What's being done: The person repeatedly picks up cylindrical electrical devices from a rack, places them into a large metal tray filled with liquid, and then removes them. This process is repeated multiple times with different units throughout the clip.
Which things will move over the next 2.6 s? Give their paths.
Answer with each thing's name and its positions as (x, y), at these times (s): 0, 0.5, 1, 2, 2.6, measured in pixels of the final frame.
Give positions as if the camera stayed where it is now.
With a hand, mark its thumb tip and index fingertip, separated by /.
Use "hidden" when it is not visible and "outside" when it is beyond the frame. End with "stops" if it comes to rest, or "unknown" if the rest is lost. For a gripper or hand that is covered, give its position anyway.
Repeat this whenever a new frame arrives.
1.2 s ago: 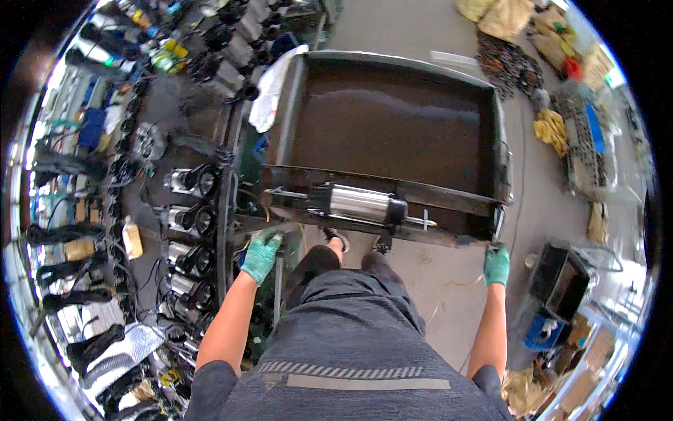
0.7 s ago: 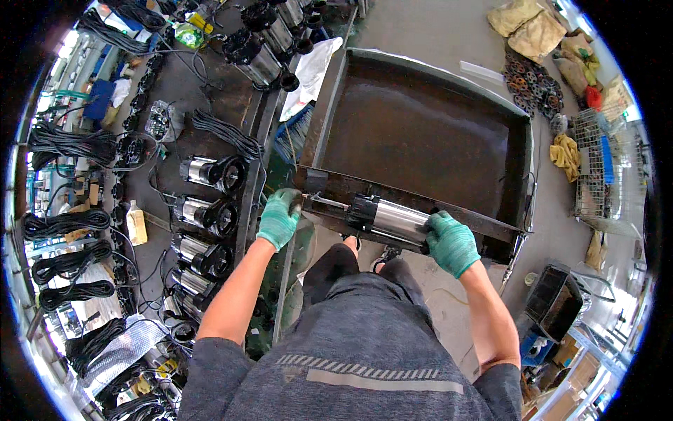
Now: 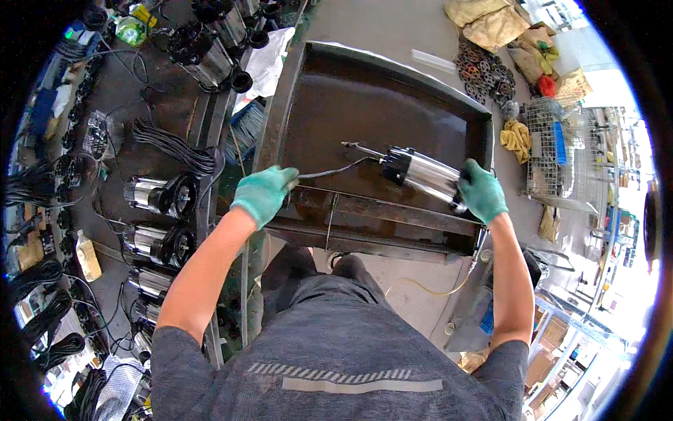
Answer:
silver cylindrical pump motor with black ends: (426, 176) (389, 161) (377, 153) (383, 156) (383, 156)
left hand: (291, 182)/(290, 175) (319, 163)/(315, 156) (311, 161)/(303, 162) (301, 158)/(294, 154) (300, 158)/(292, 153)
right hand: (464, 180)/(465, 173) (418, 163)/(422, 150) (407, 156)/(411, 145) (457, 188)/(457, 195) (456, 188)/(456, 196)

